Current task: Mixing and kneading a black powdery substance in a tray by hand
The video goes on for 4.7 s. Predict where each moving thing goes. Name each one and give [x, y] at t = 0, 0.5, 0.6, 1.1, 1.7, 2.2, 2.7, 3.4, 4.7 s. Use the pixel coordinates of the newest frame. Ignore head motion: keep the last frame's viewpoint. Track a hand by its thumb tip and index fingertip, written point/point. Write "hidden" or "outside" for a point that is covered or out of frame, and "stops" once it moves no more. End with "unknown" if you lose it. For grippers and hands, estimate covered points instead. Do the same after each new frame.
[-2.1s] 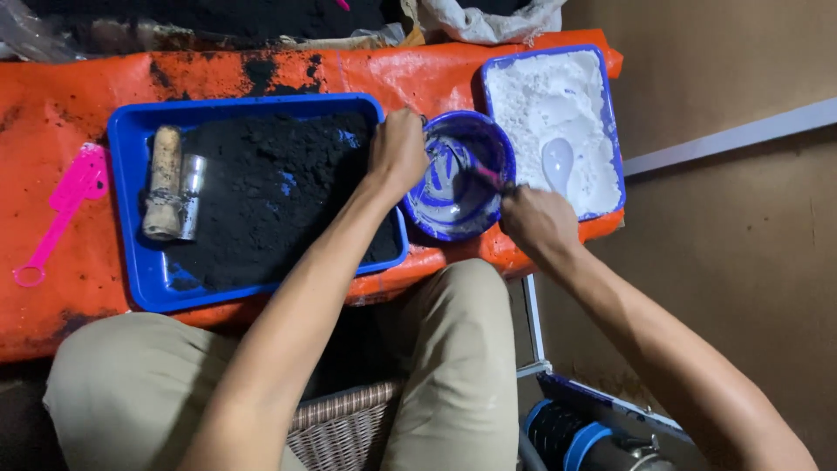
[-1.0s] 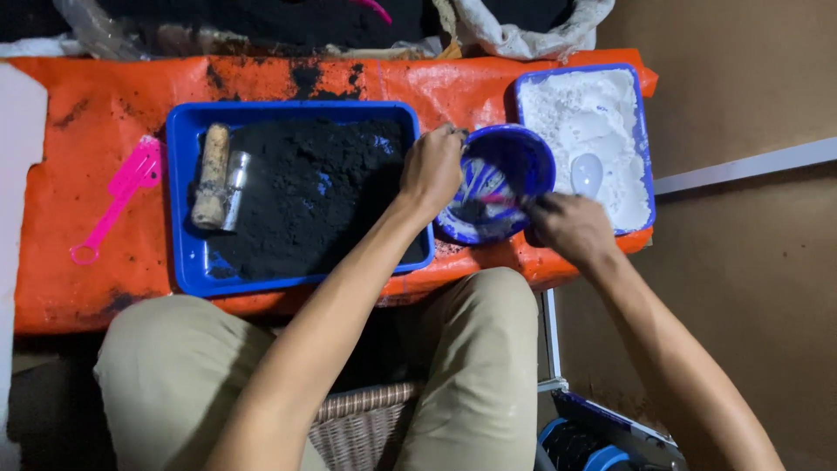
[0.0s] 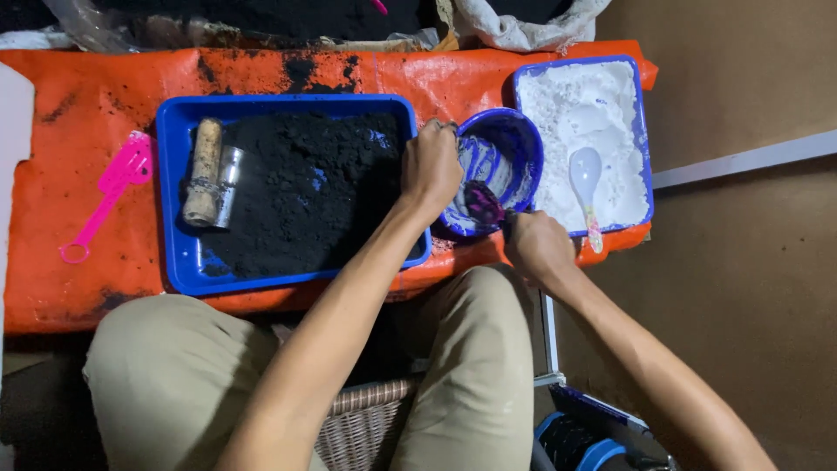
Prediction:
pink plastic mixing spoon: [492, 211] [466, 188] [473, 185] [460, 169] [386, 193] [390, 203] [392, 207] [404, 196] [506, 182]
black powder mixture: [301, 190] [301, 190] [301, 190] [301, 190] [312, 195] [314, 191] [313, 191] [313, 191] [322, 191]
left hand: [448, 148]/[452, 144] [450, 134]/[441, 138] [446, 140]/[440, 141] [375, 110]/[373, 133] [331, 213]/[315, 164] [342, 204]/[324, 146] [344, 192]/[334, 151] [358, 202]/[341, 163] [330, 187]/[327, 188]
right hand: [517, 246]/[517, 241] [473, 201]/[475, 214] [473, 195]/[477, 206] [468, 195]/[469, 203] [406, 239]/[399, 205] [396, 234]/[402, 240] [401, 237]/[406, 245] [408, 220]/[411, 235] [502, 203]/[504, 200]

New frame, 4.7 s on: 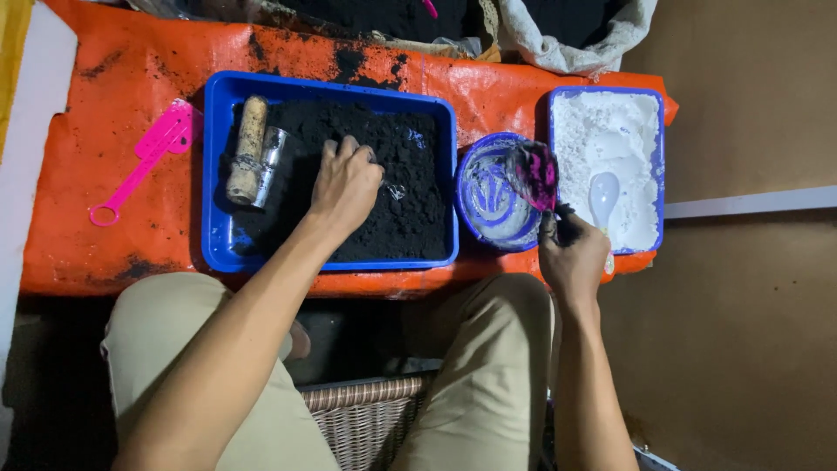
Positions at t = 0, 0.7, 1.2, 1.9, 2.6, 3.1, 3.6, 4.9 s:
pink plastic mixing spoon: [545, 196] [526, 229] stops
left hand: [377, 180]/[374, 180] [384, 185]/[380, 176] [361, 182]/[358, 187] [338, 184]/[333, 187] [350, 191]/[342, 181] [386, 196]/[387, 167] [386, 192]/[382, 163] [383, 185]/[368, 148]
right hand: [547, 216]/[548, 213] [411, 211]/[418, 187] [409, 191]/[404, 178] [397, 182]/[389, 171] [394, 194]/[394, 191] [395, 185]/[397, 190] [392, 161]/[400, 162] [398, 223]/[401, 169]

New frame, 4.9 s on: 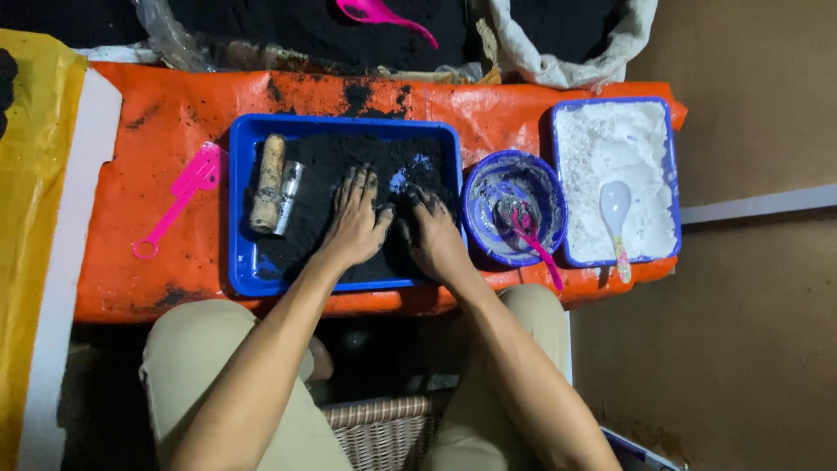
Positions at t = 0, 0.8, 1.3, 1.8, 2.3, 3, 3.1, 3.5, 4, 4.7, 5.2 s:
left hand: [390, 208]/[374, 174] [416, 207]/[418, 198] [385, 215]/[389, 182] [389, 206]/[384, 188] [396, 198]/[392, 190] [385, 178]/[373, 195] [392, 182]/[380, 195] [372, 202]/[384, 184] [392, 200]/[383, 178] [343, 191]/[338, 179] [338, 189]/[329, 176]
right hand: [406, 242]/[407, 192] [432, 193]/[435, 200] [415, 198]/[425, 196] [414, 195]/[416, 193] [422, 197]/[417, 192] [406, 176]/[410, 177] [407, 175]/[412, 178] [411, 177]/[415, 181] [411, 181]/[410, 183] [378, 207]/[373, 202] [352, 229]/[368, 164]

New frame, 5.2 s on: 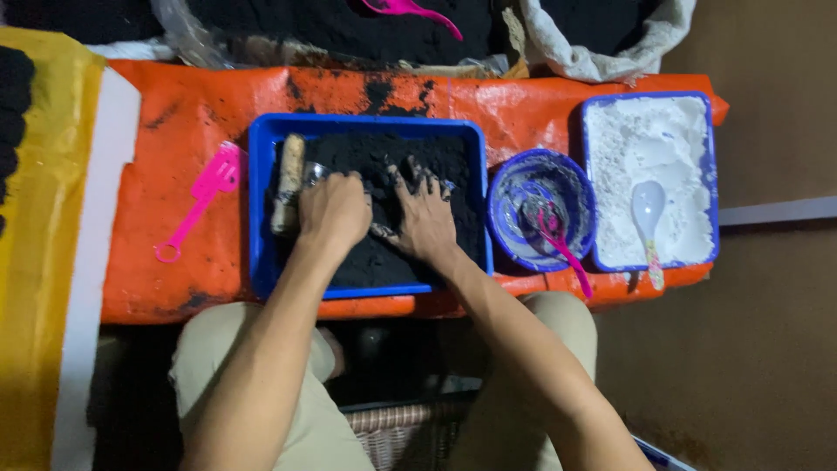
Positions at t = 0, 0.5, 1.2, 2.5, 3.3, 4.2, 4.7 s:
left hand: [363, 197]/[353, 182] [361, 195]/[351, 180] [389, 225]/[380, 198] [417, 206]/[421, 178] [371, 228]/[357, 218] [372, 212]/[377, 190] [361, 183]/[348, 158]
right hand: [376, 237]/[393, 170] [400, 215]/[396, 200] [401, 213]/[396, 209] [443, 175]/[446, 177] [382, 225]/[374, 192] [388, 280]/[387, 205] [411, 223]/[410, 191]

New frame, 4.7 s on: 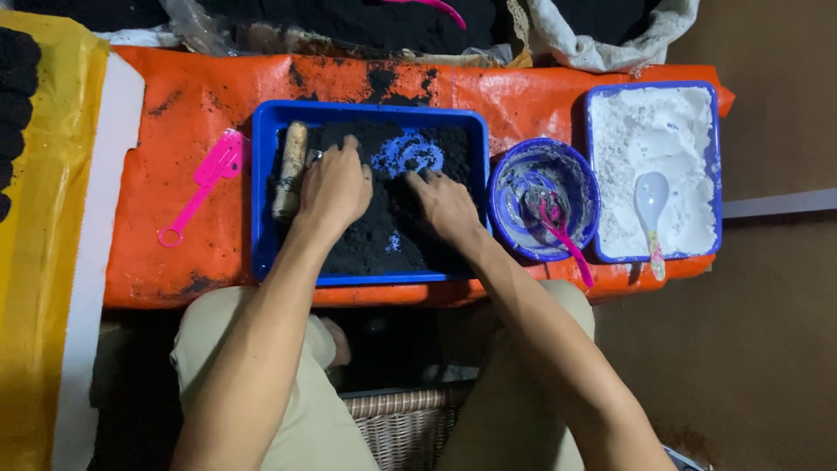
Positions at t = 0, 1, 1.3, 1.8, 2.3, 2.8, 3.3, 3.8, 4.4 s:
left hand: [363, 168]/[349, 143] [419, 206]/[385, 172] [441, 228]/[416, 172] [410, 201]/[417, 175] [409, 194]/[413, 177] [422, 212]/[416, 191] [398, 195]/[401, 181] [384, 210]/[380, 179] [364, 200]/[346, 184]
right hand: [412, 210]/[412, 179] [427, 248]/[433, 196] [442, 208]/[433, 183] [441, 195]/[433, 192] [432, 189]/[437, 188] [437, 192]/[443, 191] [419, 189]/[418, 183] [414, 187]/[416, 175] [398, 222]/[397, 198]

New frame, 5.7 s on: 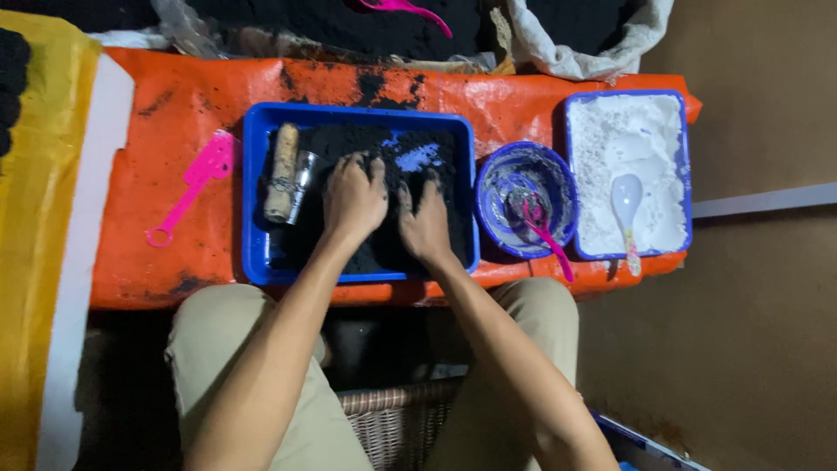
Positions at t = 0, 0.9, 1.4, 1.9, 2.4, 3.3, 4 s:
left hand: [375, 158]/[368, 160] [387, 183]/[371, 183] [376, 178]/[372, 196] [368, 178]/[356, 191] [360, 162]/[349, 172] [407, 222]/[420, 167] [399, 210]/[409, 167]
right hand: [399, 194]/[425, 176] [399, 218]/[418, 206] [370, 206]/[397, 166] [386, 202]/[381, 185] [385, 216]/[367, 191] [414, 208]/[417, 189] [425, 199]/[428, 189]

